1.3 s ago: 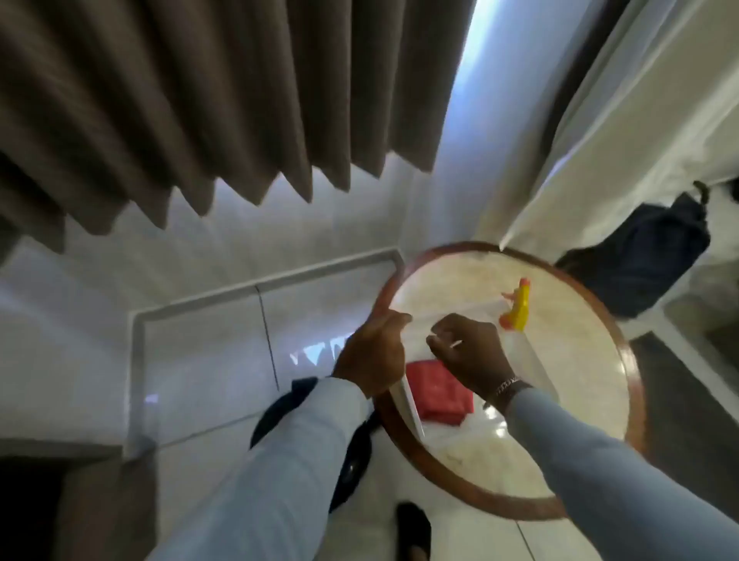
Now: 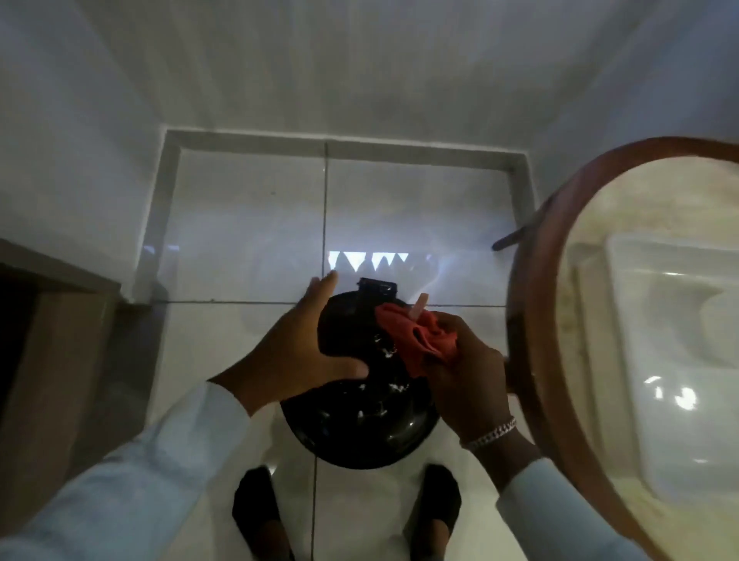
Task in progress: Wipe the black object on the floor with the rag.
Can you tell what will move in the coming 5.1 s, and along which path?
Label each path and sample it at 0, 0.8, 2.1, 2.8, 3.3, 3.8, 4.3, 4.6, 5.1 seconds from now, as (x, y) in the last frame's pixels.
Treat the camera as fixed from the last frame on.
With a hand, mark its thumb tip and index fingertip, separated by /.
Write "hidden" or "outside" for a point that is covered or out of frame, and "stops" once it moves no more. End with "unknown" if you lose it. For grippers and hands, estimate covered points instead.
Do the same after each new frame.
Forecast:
red rag: (416, 335) (342, 346) (376, 327) (380, 386) (375, 385) (392, 392) (389, 346) (386, 397) (369, 380)
left hand: (371, 370)/(337, 268) (324, 427)/(312, 323) (327, 429)/(319, 321) (326, 427)/(320, 324) (326, 429)/(320, 325) (326, 431)/(321, 327) (327, 434)/(319, 329) (327, 440)/(313, 337) (364, 336)/(377, 283)
right hand: (400, 346)/(418, 319) (307, 373)/(328, 332) (355, 341)/(363, 307) (343, 400)/(379, 370) (335, 418)/(348, 375) (366, 417)/(370, 375) (359, 365)/(370, 329) (367, 429)/(360, 385) (342, 414)/(343, 372)

